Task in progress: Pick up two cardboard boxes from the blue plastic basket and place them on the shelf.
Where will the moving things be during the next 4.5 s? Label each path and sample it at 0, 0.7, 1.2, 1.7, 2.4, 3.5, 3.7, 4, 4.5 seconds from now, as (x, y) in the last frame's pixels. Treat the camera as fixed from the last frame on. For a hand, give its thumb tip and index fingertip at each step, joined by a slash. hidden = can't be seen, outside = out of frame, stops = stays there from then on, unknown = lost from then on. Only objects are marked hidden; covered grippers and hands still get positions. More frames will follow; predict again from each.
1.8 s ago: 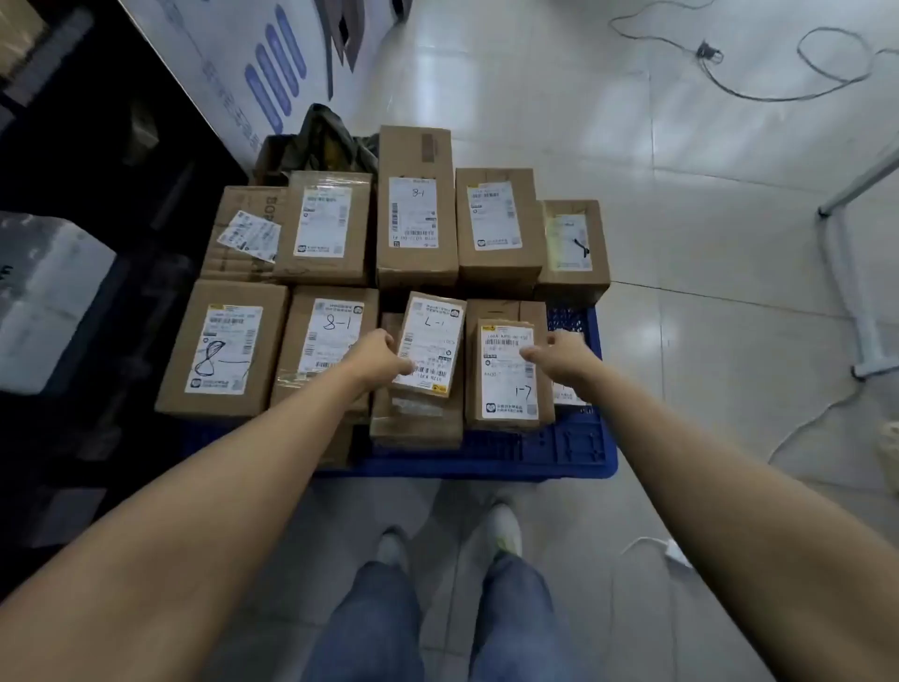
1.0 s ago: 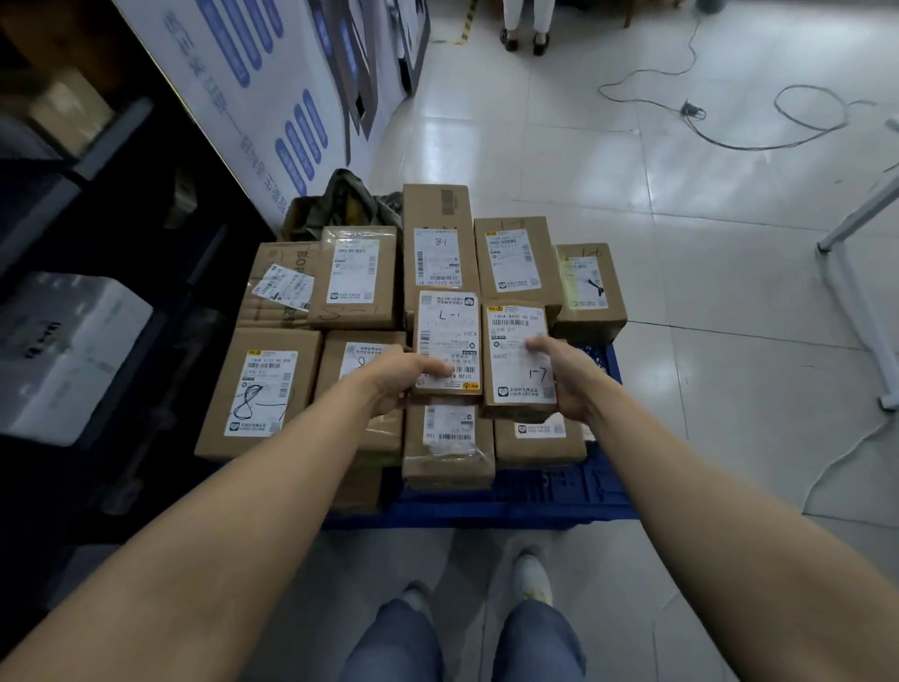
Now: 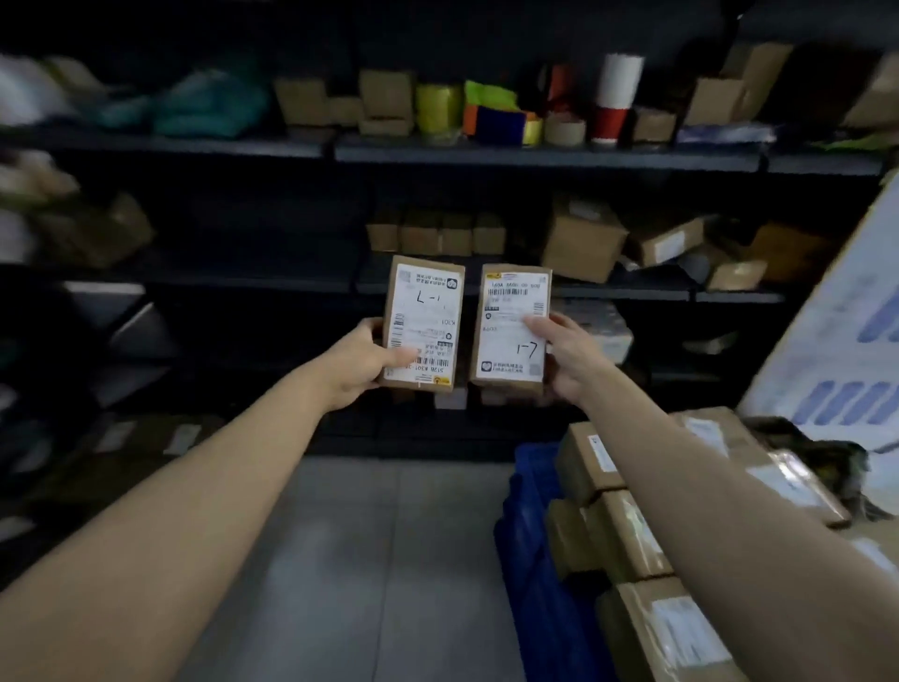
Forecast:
small cardboard box marked 1-7: (424, 323) outside hidden hidden hidden hidden hidden hidden hidden
small cardboard box marked 1-7: (511, 326) outside outside hidden hidden hidden hidden hidden hidden
left hand: (415, 357)/(393, 323) outside unknown
right hand: (518, 322)/(529, 319) outside outside unknown

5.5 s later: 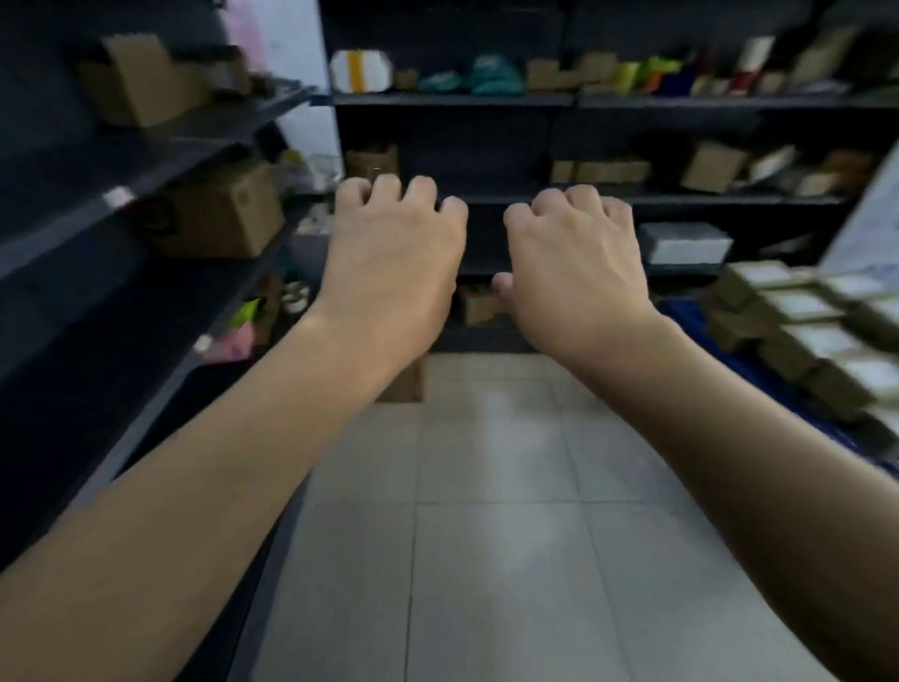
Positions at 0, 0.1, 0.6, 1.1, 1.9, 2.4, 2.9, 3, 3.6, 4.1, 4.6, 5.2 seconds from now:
taped cardboard box with blue sticker: hidden hidden hidden hidden (823, 353) (823, 353) (823, 353) (823, 353) (833, 346) (873, 269) (806, 186) (636, 177)
large cardboard box marked 1-7: hidden hidden hidden (880, 391) (880, 391) (880, 391) (880, 391) (880, 391) outside outside (892, 197) (676, 166)
left hand: (437, 261)/(437, 216) (554, 237)/(556, 191) (832, 200)/(846, 175) outside (845, 296)/(843, 292) (823, 334)/(820, 331) (836, 348)/(816, 332) (837, 349)/(816, 331) (841, 328)/(827, 313) (897, 247)/(867, 251) (820, 159)/(795, 173) (656, 149)/(605, 171)
right hand: (506, 257)/(519, 222) (610, 249)/(628, 211) (878, 235)/outside outside outside outside outside/(891, 397) (898, 387)/(892, 392) outside/(897, 386) outside outside/(895, 197) (703, 159)/(676, 165)

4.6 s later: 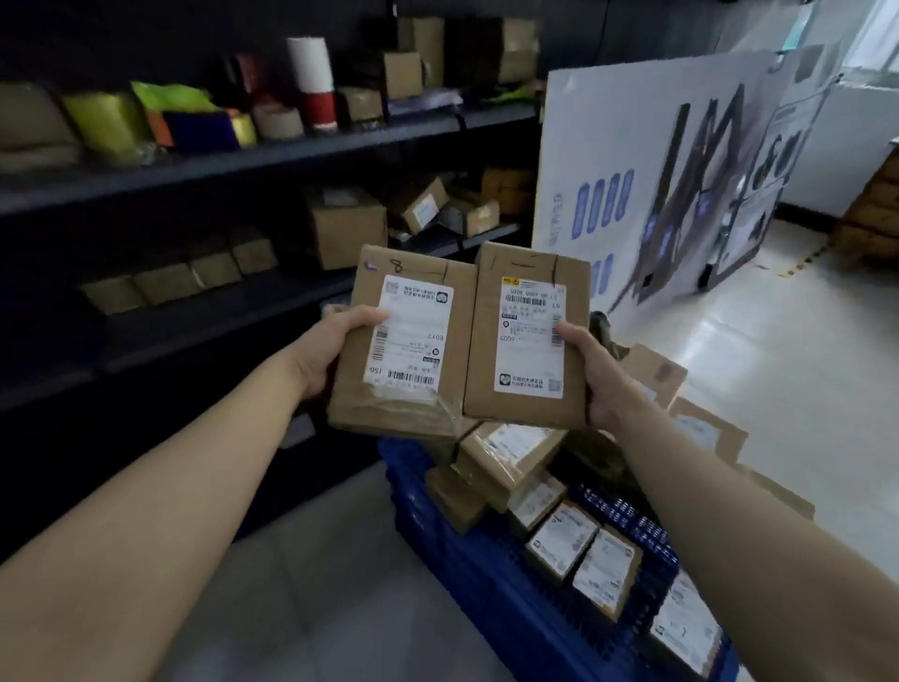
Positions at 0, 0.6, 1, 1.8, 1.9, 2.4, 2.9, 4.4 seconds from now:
taped cardboard box with blue sticker: (405, 342) outside hidden hidden hidden hidden hidden hidden
large cardboard box marked 1-7: (528, 336) outside hidden hidden hidden hidden hidden hidden
left hand: (390, 313)/(379, 318) outside unknown
right hand: (548, 333)/(531, 347) outside/(9, 479) unknown

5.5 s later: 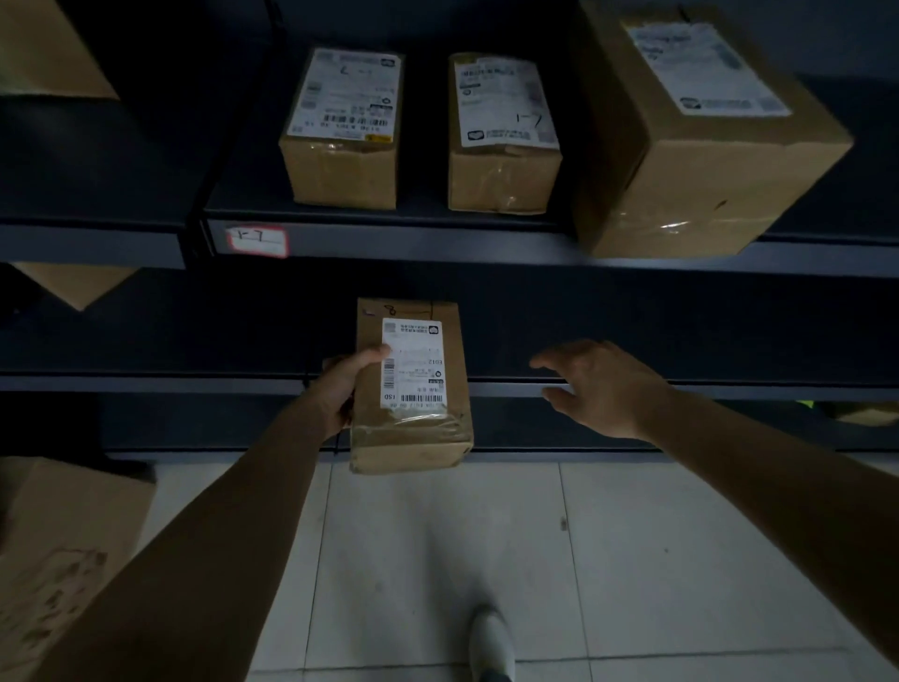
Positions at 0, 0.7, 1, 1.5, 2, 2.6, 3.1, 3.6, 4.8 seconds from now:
taped cardboard box with blue sticker: (410, 382) (409, 343) (387, 318) stops
left hand: (393, 353)/(384, 361) (387, 312)/(389, 328) (351, 324)/(341, 322) outside unknown
right hand: (536, 385)/(523, 351) (503, 366)/(489, 340) (498, 377)/(484, 347) outside unknown

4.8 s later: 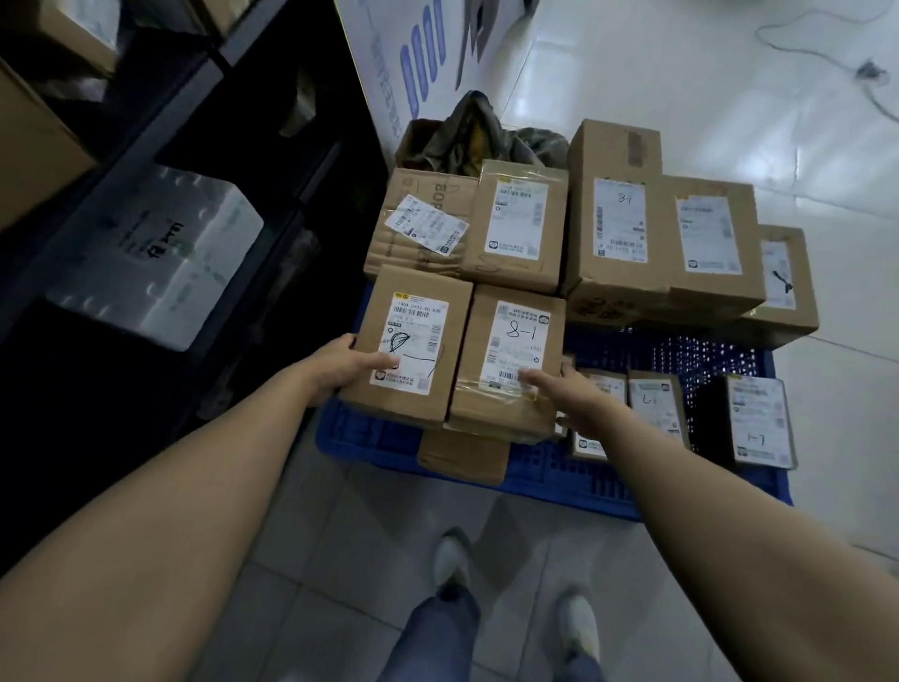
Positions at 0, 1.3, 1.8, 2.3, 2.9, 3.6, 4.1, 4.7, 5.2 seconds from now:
cardboard box with large scrawled 8: (407, 345) (136, 575) hidden hidden hidden hidden hidden hidden hidden
taped cardboard box marked 8-1: (508, 360) (405, 367) hidden hidden hidden hidden hidden hidden hidden
left hand: (403, 354)/(379, 346) outside/(121, 575) unknown
right hand: (514, 373)/(535, 371) (454, 407)/(453, 335) unknown

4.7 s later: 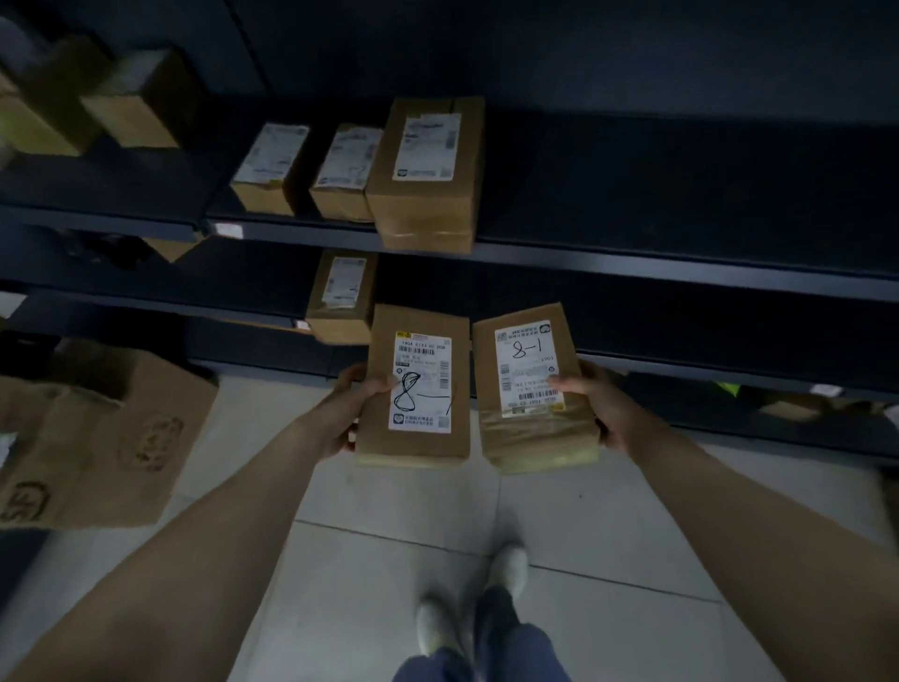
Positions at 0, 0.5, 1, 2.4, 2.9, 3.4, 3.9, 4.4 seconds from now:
cardboard box with large scrawled 8: (416, 385) (422, 322) (425, 302) hidden hidden hidden hidden hidden
taped cardboard box marked 8-1: (532, 387) (506, 334) (496, 311) hidden hidden hidden hidden hidden
left hand: (400, 378)/(379, 368) (409, 314)/(401, 313) (418, 286)/(407, 296) unknown
right hand: (539, 383)/(551, 363) (509, 333)/(525, 321) (503, 304)/(507, 302) unknown

